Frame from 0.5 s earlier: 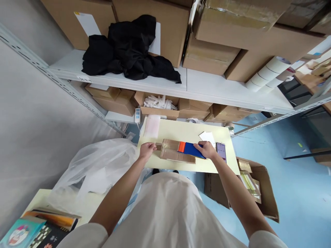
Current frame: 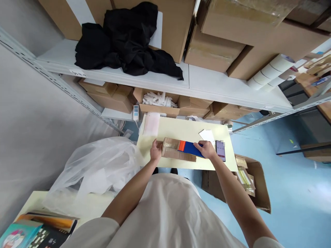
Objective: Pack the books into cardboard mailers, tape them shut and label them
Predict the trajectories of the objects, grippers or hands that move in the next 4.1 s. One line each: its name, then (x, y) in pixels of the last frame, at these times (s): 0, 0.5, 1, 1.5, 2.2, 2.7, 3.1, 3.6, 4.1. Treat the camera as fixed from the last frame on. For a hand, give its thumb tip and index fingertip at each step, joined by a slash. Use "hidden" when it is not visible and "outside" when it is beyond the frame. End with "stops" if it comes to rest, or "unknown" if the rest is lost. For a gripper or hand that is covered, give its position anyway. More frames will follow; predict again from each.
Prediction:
blue and orange tape dispenser: (191, 148) (192, 149) (207, 149) (204, 150) (209, 152) (202, 151) (208, 151) (206, 154) (206, 154)
left hand: (162, 145)/(158, 140) (169, 162)/(173, 139) (166, 157)/(171, 138) (185, 161)/(185, 140) (193, 159)/(197, 147) (193, 159)/(195, 152) (183, 147)/(181, 135) (161, 149)/(160, 143) (166, 142)/(165, 138)
right hand: (194, 143)/(200, 150) (195, 143)/(201, 150) (208, 144)/(214, 150) (206, 146)/(210, 151) (210, 148)/(214, 153) (200, 148)/(202, 151) (208, 156)/(208, 155) (191, 164)/(197, 148) (196, 145)/(195, 144)

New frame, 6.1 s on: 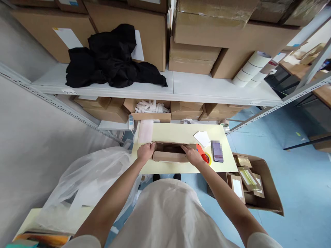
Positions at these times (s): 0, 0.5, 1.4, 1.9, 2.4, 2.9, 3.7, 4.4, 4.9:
pale pink wrapped book: (146, 132) (146, 132) (146, 132) (146, 132) (147, 131) (147, 131) (172, 146) (171, 146) (167, 146)
left hand: (153, 144)/(151, 147) (158, 148)/(160, 143) (162, 162)/(156, 140) (141, 137)/(131, 136) (144, 139)/(140, 137) (146, 137)/(141, 136) (156, 145)/(159, 142) (164, 144)/(164, 138) (153, 153)/(149, 150)
right hand: (188, 154)/(181, 148) (184, 162)/(180, 142) (181, 163)/(188, 145) (180, 162)/(187, 145) (179, 162)/(187, 145) (179, 162)/(187, 145) (179, 160)/(185, 144) (180, 161)/(185, 144) (186, 156)/(194, 144)

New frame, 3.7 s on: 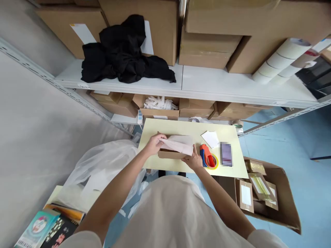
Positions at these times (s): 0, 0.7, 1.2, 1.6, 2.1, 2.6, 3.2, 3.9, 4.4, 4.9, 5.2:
small cardboard box with white label: (176, 147) (175, 145) (175, 146) (175, 144) (175, 143) (175, 143) (174, 142) stops
pale pink wrapped book: (177, 144) (176, 143) (172, 144) (172, 143) (171, 144) (169, 140) (169, 140) (169, 140) (169, 140) (169, 140) hidden
left hand: (160, 142)/(164, 139) (169, 141)/(170, 135) (158, 150)/(154, 145) (159, 146)/(160, 144) (161, 145)/(158, 139) (145, 132)/(156, 135) (161, 137)/(159, 132) (163, 138)/(164, 130) (160, 160)/(163, 140) (159, 144)/(155, 133) (159, 144)/(160, 136)
right hand: (183, 159)/(191, 143) (184, 159)/(191, 143) (191, 155)/(201, 144) (195, 147)/(199, 139) unknown

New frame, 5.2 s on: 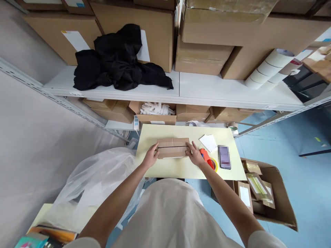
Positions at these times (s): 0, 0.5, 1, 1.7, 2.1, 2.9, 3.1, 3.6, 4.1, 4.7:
small cardboard box with white label: (173, 147) (176, 149) (178, 150) (179, 156) stops
blue and orange tape dispenser: (208, 160) (208, 160) (208, 159) (191, 149) (190, 151) (187, 151) (188, 150) (193, 153) stops
left hand: (158, 152)/(159, 142) (172, 157)/(171, 147) (177, 160)/(176, 148) (175, 165)/(178, 153) (174, 147)/(175, 145) (173, 147)/(174, 150) (172, 147)/(171, 149) (157, 150)/(155, 153) (161, 154)/(156, 149) (171, 165)/(177, 145)
right hand: (188, 152)/(186, 143) (189, 153)/(189, 146) (202, 168)/(203, 162) (195, 142)/(201, 149) (194, 145)/(201, 151) (191, 146)/(197, 152) (193, 146)/(199, 152) (196, 149)/(202, 155) stops

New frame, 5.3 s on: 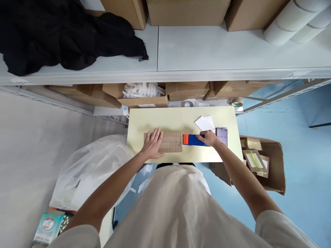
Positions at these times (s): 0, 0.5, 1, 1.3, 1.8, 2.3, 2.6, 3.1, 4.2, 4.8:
blue and orange tape dispenser: (195, 140) (204, 140) (206, 141) (200, 139) (198, 145) (198, 149) (198, 149) (198, 149) (216, 157) (209, 151)
left hand: (164, 154)/(164, 132) (183, 152)/(185, 134) (184, 153)/(184, 145) (178, 148)/(175, 131) (150, 152)/(148, 139) (148, 140)/(146, 137) (151, 138)/(148, 135) (155, 145)/(151, 135) (209, 138)/(202, 133) (211, 138)/(203, 137)
right hand: (196, 135)/(201, 141) (205, 136)/(211, 142) (187, 140)/(190, 141) (200, 141)/(202, 141) (189, 153)/(195, 141) (179, 136)/(178, 136) (175, 137)/(175, 135) (199, 160)/(201, 154) (219, 163)/(216, 162) (212, 156)/(208, 159)

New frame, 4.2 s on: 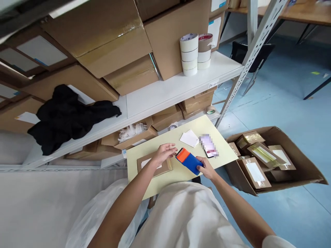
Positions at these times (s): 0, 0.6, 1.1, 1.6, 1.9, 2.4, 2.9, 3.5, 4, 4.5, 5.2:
small cardboard box with white label: (154, 165) (154, 165) (154, 165) (154, 166) (154, 165) (152, 168) (152, 166) (153, 166) (154, 158) (154, 158) (151, 157)
blue and orange tape dispenser: (189, 161) (191, 160) (189, 172) (179, 179) (178, 178) (175, 167) (169, 157) (171, 166) (174, 152) (175, 161) (177, 168)
left hand: (176, 148)/(175, 146) (184, 148)/(181, 149) (172, 148)/(169, 148) (165, 154)/(165, 155) (167, 157)/(172, 151) (158, 158)/(159, 152) (159, 161)/(159, 150) (158, 157)/(154, 149) (157, 149)/(159, 146) (153, 149)/(152, 146) (161, 166)/(158, 148)
right hand: (195, 166)/(196, 167) (194, 163)/(195, 167) (191, 166)/(189, 173) (182, 171)/(179, 176) (180, 171)/(176, 174) (179, 160)/(174, 163) (173, 155)/(174, 152) (177, 171)/(173, 161) (180, 155)/(175, 148) (179, 161)/(178, 152) (183, 175)/(180, 162)

